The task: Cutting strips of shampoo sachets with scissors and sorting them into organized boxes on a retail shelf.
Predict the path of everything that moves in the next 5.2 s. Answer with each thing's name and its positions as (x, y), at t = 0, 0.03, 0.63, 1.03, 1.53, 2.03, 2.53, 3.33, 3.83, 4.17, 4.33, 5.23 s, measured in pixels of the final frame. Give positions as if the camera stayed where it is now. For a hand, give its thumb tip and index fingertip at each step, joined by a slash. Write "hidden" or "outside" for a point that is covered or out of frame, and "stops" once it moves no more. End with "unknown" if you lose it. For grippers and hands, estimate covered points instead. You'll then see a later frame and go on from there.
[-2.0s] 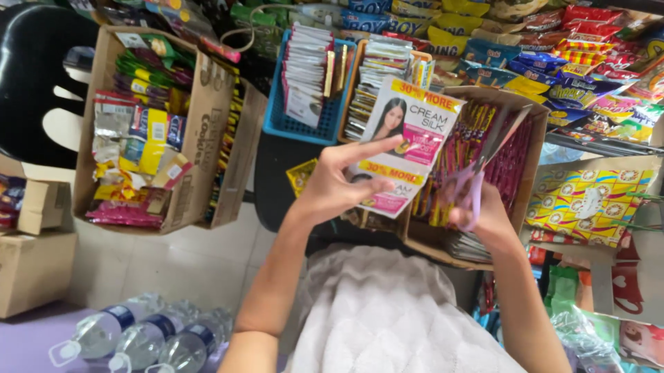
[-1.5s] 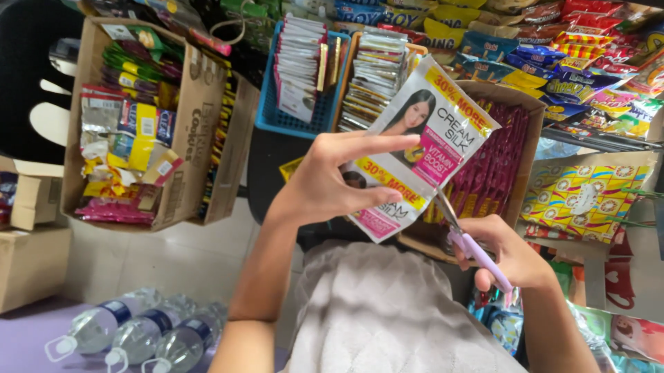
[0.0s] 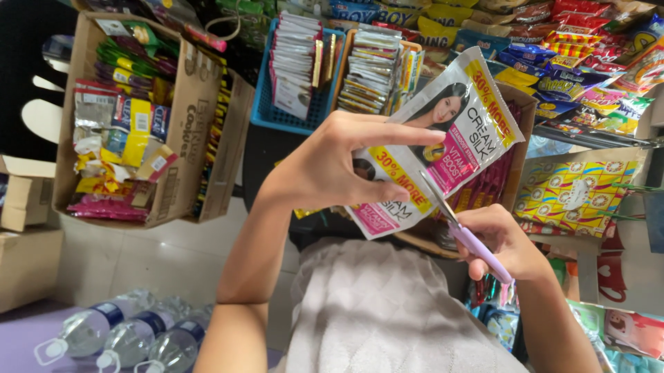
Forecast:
scissors with lilac handles: (454, 224) (454, 224) (454, 225) (449, 229) (448, 230) (446, 227) (450, 228) (446, 230) (438, 223) (497, 174) (460, 164) (353, 139)
white and pink Cream Silk sachets: (431, 155) (431, 156) (431, 157) (436, 183) (436, 184) (435, 181) (442, 196) (446, 210) (444, 194) (378, 176) (386, 191) (330, 131)
left hand: (402, 200)/(438, 135) (402, 201)/(438, 135) (401, 203)/(437, 138) (409, 211)/(450, 155) (411, 214)/(450, 154) (416, 207)/(447, 161) (422, 222)/(461, 180) (422, 233)/(465, 191) (421, 224)/(453, 177) (366, 178)/(373, 163) (381, 196)/(390, 187) (309, 146)/(307, 143)
right hand: (477, 278)/(471, 254) (476, 277)/(471, 254) (457, 269)/(473, 253) (465, 277)/(464, 258) (456, 275)/(465, 255) (456, 273)/(464, 255) (458, 273)/(459, 256) (452, 266)/(439, 224) (437, 249)/(433, 233) (455, 209)/(460, 182) (423, 192)/(421, 175) (361, 149)/(361, 135)

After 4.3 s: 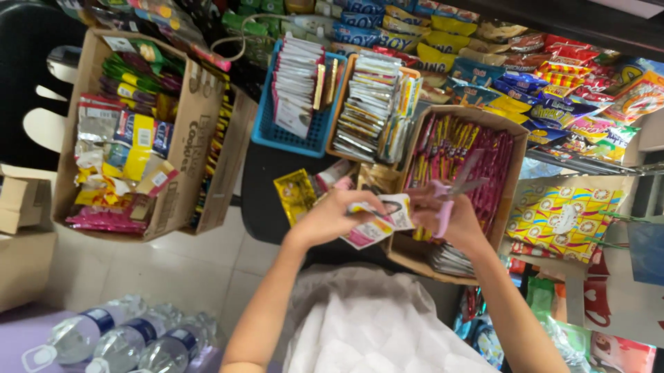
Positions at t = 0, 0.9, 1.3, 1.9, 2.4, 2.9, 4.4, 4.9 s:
scissors with lilac handles: (452, 192) (353, 163) (324, 179) (350, 195) (355, 196) (371, 198) (382, 172) (382, 172)
white and pink Cream Silk sachets: (378, 218) (328, 152) (302, 163) (279, 145) (299, 138) (303, 139) (428, 68) (415, 66)
left hand: (372, 222)/(381, 214) (306, 167)/(305, 164) (300, 177)/(301, 175) (278, 139)/(273, 131) (298, 132)/(295, 127) (302, 136)/(302, 131) (386, 90)/(399, 81) (381, 87)/(377, 83)
right hand: (414, 219)/(414, 201) (357, 172)/(357, 158) (317, 187)/(323, 176) (352, 209)/(367, 196) (359, 207)/(367, 211) (358, 214)/(366, 222) (423, 73)/(426, 71) (413, 67)/(418, 66)

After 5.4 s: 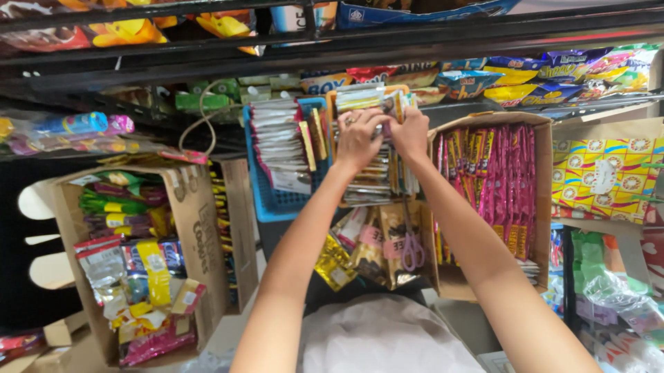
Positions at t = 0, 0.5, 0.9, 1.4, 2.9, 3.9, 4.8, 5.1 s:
left hand: (383, 134)/(389, 123) (400, 111)/(395, 103) (412, 110)/(394, 99) (394, 115)/(388, 106) (398, 115)/(393, 105) (399, 119)/(389, 98) (399, 113)/(393, 99) (399, 114)/(391, 97)
right hand: (389, 115)/(395, 115) (412, 100)/(412, 103) (409, 105)/(413, 104) (402, 108)/(413, 111) (399, 123)/(394, 116) (408, 119)/(413, 116) (401, 116)/(406, 115) (404, 117)/(406, 112)

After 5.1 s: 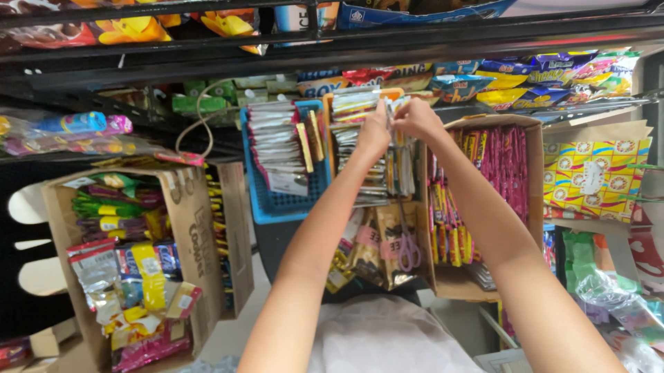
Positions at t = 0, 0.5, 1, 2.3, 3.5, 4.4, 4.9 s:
scissors with lilac handles: (405, 233) (405, 233) (405, 233) (405, 233) (388, 234) (392, 243) (422, 242)
shiny yellow sachet pack: (338, 271) (338, 271) (338, 271) (338, 271) (296, 287) (306, 348) (306, 348)
left hand: (390, 120)/(382, 104) (389, 119)/(384, 99) (392, 126)/(380, 93) (316, 166)/(313, 147) (309, 261)/(290, 247) (352, 249)/(354, 234) (349, 229)/(345, 226)
right hand: (395, 123)/(397, 119) (411, 105)/(415, 104) (398, 108)/(402, 108) (419, 157)/(423, 154) (384, 243)/(395, 229) (389, 275)/(386, 266) (449, 265)/(415, 266)

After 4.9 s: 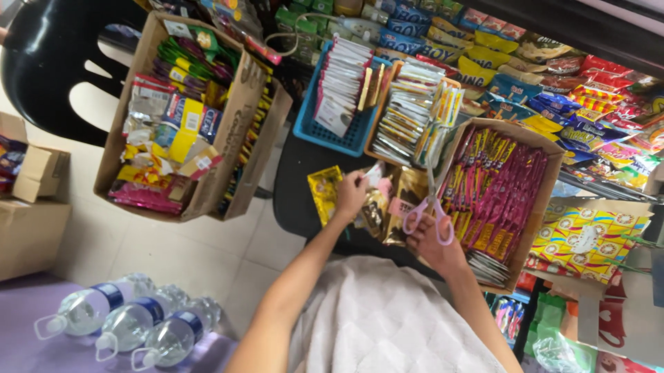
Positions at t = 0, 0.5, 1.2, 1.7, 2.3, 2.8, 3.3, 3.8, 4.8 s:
scissors with lilac handles: (432, 197) (417, 185) (406, 183) (376, 231) (385, 224) (398, 218) stops
banded bundle of white and pink Dove sachets: (373, 178) (337, 156) (320, 135) (317, 111) (347, 129) (372, 141) (369, 142) stops
left hand: (367, 177)/(364, 174) (317, 139)/(317, 133) (276, 94)/(307, 81) (262, 66)/(298, 49) (303, 83)/(343, 77) (325, 99)/(359, 90) (327, 103)/(360, 105) (329, 105)/(361, 106) (330, 106)/(362, 110)
right hand: (449, 218)/(416, 216) (395, 204)/(398, 192) (383, 223)/(386, 195) (383, 283)/(375, 257) (382, 271)/(378, 245) (390, 265)/(388, 252) (382, 258)/(387, 251) (376, 251)/(386, 251) (371, 246)/(382, 250)

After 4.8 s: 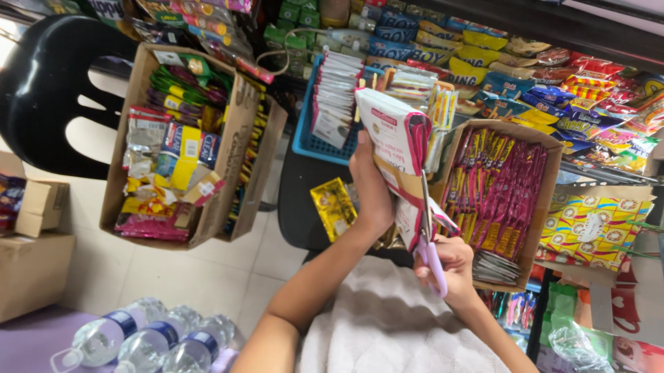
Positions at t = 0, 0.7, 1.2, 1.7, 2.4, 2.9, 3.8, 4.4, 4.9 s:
scissors with lilac handles: (428, 236) (436, 237) (439, 233) (489, 216) (450, 186) (441, 184) (449, 167) (499, 155) (425, 225)
banded bundle of white and pink Dove sachets: (400, 171) (411, 177) (416, 180) (375, 157) (392, 160) (396, 157) (394, 165) (400, 167) (393, 135)
left hand: (360, 136)/(391, 136) (368, 141)/(398, 137) (373, 142)/(398, 128) (339, 123)/(362, 112) (340, 128)/(350, 141) (350, 143)/(342, 150) (392, 173)/(400, 172) (370, 159)/(376, 134) (352, 137)/(357, 114)
right hand: (413, 271)/(421, 272) (419, 274)/(428, 272) (425, 271)/(430, 267) (455, 265)/(452, 233) (402, 202)/(423, 190) (416, 191)/(434, 186) (420, 193)/(435, 182) (451, 193)/(465, 166) (447, 274)/(400, 266)

